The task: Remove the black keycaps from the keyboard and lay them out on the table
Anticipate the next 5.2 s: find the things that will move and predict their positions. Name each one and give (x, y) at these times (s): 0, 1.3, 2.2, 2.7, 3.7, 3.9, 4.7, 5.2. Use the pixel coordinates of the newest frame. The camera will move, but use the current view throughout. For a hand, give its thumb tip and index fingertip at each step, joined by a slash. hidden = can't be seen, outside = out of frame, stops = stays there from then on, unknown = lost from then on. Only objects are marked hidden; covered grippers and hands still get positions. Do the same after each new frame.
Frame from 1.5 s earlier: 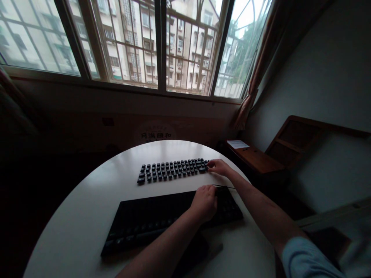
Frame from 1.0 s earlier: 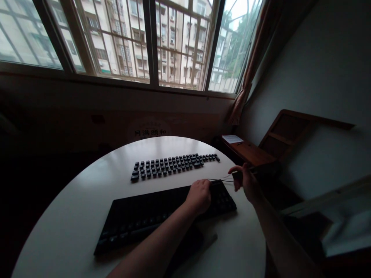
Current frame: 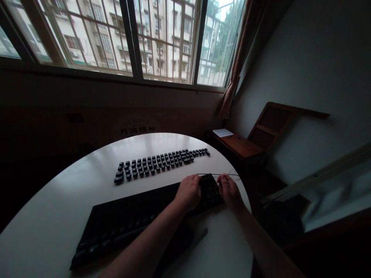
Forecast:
wire keycap puller: (221, 184) (222, 184) (217, 188) (210, 187) hidden hidden (216, 156) (223, 182)
small black keycap: hidden hidden (209, 185) (202, 180) (196, 158) (196, 159) hidden hidden
right hand: (221, 176)/(218, 183) (224, 178)/(220, 183) (216, 189)/(211, 189) (208, 186)/(204, 179) (198, 160)/(197, 159) (197, 160)/(195, 159) (214, 147)/(207, 152) (220, 175)/(220, 182)

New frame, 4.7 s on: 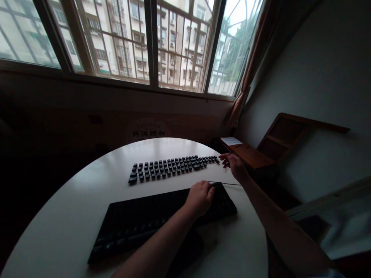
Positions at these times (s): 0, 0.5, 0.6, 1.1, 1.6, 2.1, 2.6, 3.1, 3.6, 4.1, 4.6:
wire keycap puller: (227, 164) (235, 191) (234, 191) (228, 190) (230, 191) (233, 195) (225, 194) (222, 195) (220, 191) (218, 188) hidden
small black keycap: hidden hidden hidden hidden hidden hidden (216, 190) (215, 190) (212, 185) (212, 184) (210, 164)
left hand: (214, 189)/(213, 191) (212, 195)/(215, 192) (212, 195)/(215, 193) (211, 195)/(214, 193) (210, 195)/(214, 194) (210, 195)/(214, 193) (216, 193)/(216, 191) (214, 191)/(215, 191) stops
right hand: (227, 154)/(218, 159) (232, 183)/(231, 191) (230, 183)/(230, 191) (224, 177)/(227, 186) (224, 182)/(227, 192) (235, 183)/(234, 193) (225, 190)/(225, 200) (222, 197)/(220, 203) (224, 191)/(214, 187) (217, 190)/(211, 188) (210, 164)/(209, 162)

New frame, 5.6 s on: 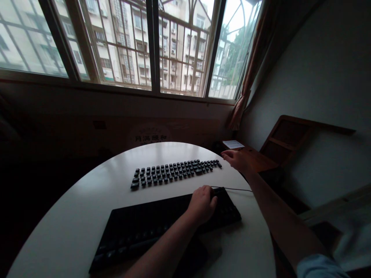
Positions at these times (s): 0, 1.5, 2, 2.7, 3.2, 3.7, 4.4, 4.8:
wire keycap puller: hidden (269, 234) (142, 236) (139, 224) hidden hidden (140, 229) (141, 234)
left hand: (216, 198)/(214, 196) (154, 214)/(157, 204) (141, 201)/(130, 208) (132, 228)/(119, 229) (135, 225)/(121, 224) (135, 226)/(121, 225) (134, 228)/(121, 227) (135, 230)/(120, 227)
right hand: (223, 156)/(221, 156) (269, 209)/(253, 229) (144, 230)/(145, 229) (129, 239)/(133, 241) (124, 258)/(127, 249) (129, 248)/(131, 244) (132, 247)/(132, 247) (130, 252)/(132, 251)

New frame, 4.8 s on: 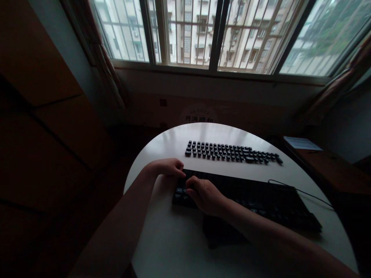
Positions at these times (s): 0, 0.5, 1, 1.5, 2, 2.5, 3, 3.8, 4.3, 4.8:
wire keycap puller: (195, 182) (194, 180) (191, 185) (188, 191) (189, 190) (197, 181) (202, 173) (201, 173) (200, 172) (199, 175)
wide black keycap: hidden hidden (180, 195) (181, 191) (182, 191) (183, 188) (177, 175) (179, 157) stops
left hand: (187, 179)/(177, 174) (185, 180)/(177, 176) (179, 195)/(175, 193) (180, 194)/(180, 190) (182, 195)/(183, 192) (180, 194)/(185, 190) (175, 179)/(180, 177) (176, 162)/(178, 158) (173, 160)/(174, 156) (179, 157)/(176, 157)
right hand: (188, 190)/(188, 191) (187, 188)/(187, 189) (183, 200)/(183, 197) (185, 193)/(185, 193) (186, 194)/(186, 192) (192, 186)/(192, 187) (202, 172)/(200, 176) unknown

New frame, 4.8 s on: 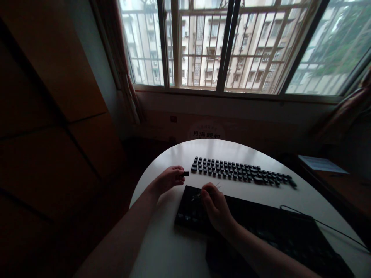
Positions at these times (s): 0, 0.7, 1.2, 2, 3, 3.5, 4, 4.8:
wide black keycap: (186, 174) (191, 176) (192, 174) stops
left hand: (185, 173)/(183, 172) (189, 171)/(188, 174) (193, 175)/(190, 173) (193, 177)/(196, 174) (193, 175)/(195, 173) (194, 175)/(195, 172) (198, 169)/(197, 172) (210, 190)/(208, 191)
right hand: (202, 192)/(202, 197) (202, 193)/(202, 199) (206, 190)/(205, 196) (202, 193)/(202, 199) (202, 193)/(202, 200) (202, 193)/(202, 199) (205, 190)/(204, 196) (203, 201)/(205, 207)

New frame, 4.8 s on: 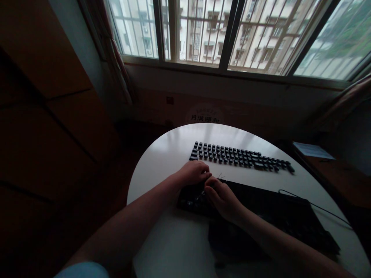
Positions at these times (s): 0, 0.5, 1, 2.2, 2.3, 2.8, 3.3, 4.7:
wire keycap puller: (210, 185) (206, 188) hidden (214, 180) (215, 180) (215, 179) (214, 182) (213, 183)
black keycap: hidden hidden hidden (203, 184) (203, 184) (196, 154) (202, 155) (200, 157)
left hand: (210, 175)/(208, 176) (211, 175)/(208, 176) (210, 174)/(208, 175) (198, 186)/(204, 185) (196, 185)/(203, 184) (196, 156)/(200, 156) (202, 156)/(207, 153) (198, 159)/(202, 156)
right hand: (205, 187)/(206, 192) (200, 197)/(203, 200) unknown

